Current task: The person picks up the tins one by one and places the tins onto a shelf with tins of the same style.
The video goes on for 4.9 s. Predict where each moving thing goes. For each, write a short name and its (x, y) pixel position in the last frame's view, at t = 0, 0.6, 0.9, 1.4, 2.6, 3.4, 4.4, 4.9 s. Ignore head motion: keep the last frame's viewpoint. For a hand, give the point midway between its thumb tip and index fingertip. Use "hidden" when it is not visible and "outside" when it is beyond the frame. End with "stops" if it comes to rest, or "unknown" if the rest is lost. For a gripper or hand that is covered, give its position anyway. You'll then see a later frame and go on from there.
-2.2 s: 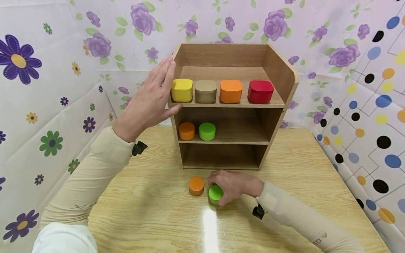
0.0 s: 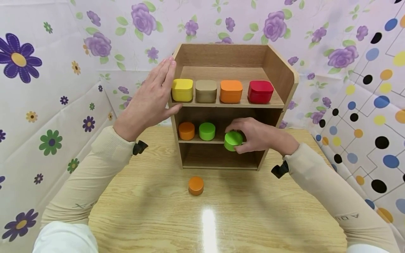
round green tin: (233, 141) (232, 132) stops
round orange tin: (196, 186) (196, 186) (196, 186) (196, 186) (196, 186) (196, 186) (200, 188) (215, 193)
right hand: (228, 141) (227, 132) (227, 131) (227, 129) (203, 158) (195, 178) (198, 190) (213, 193)

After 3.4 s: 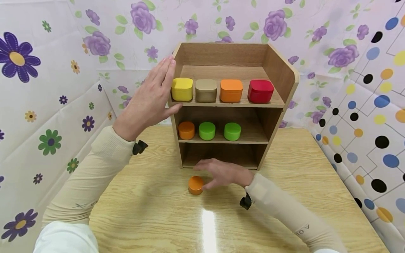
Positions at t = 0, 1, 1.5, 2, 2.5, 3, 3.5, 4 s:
round orange tin: (196, 185) (200, 187) (215, 192) (234, 178) (247, 161) (252, 144) (253, 135) hidden
right hand: (195, 177) (198, 190) (213, 192) (230, 178) (242, 160) (247, 144) (249, 135) unknown

